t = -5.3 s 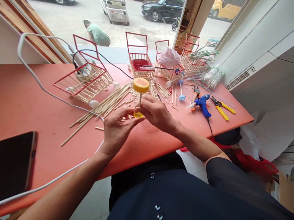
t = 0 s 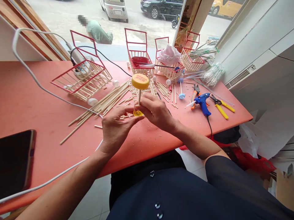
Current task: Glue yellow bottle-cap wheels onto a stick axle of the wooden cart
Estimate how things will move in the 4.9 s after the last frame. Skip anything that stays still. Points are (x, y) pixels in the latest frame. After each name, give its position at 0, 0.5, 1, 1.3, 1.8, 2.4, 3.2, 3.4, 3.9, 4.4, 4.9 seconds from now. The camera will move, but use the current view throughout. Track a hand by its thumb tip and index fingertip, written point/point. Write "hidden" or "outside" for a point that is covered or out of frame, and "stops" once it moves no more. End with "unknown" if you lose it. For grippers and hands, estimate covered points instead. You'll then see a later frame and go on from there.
left hand: (143, 113)/(137, 110) (143, 113)/(137, 111) (143, 113)/(137, 110) (143, 113)/(137, 110) (144, 113)/(137, 109) (146, 116)/(141, 106) stops

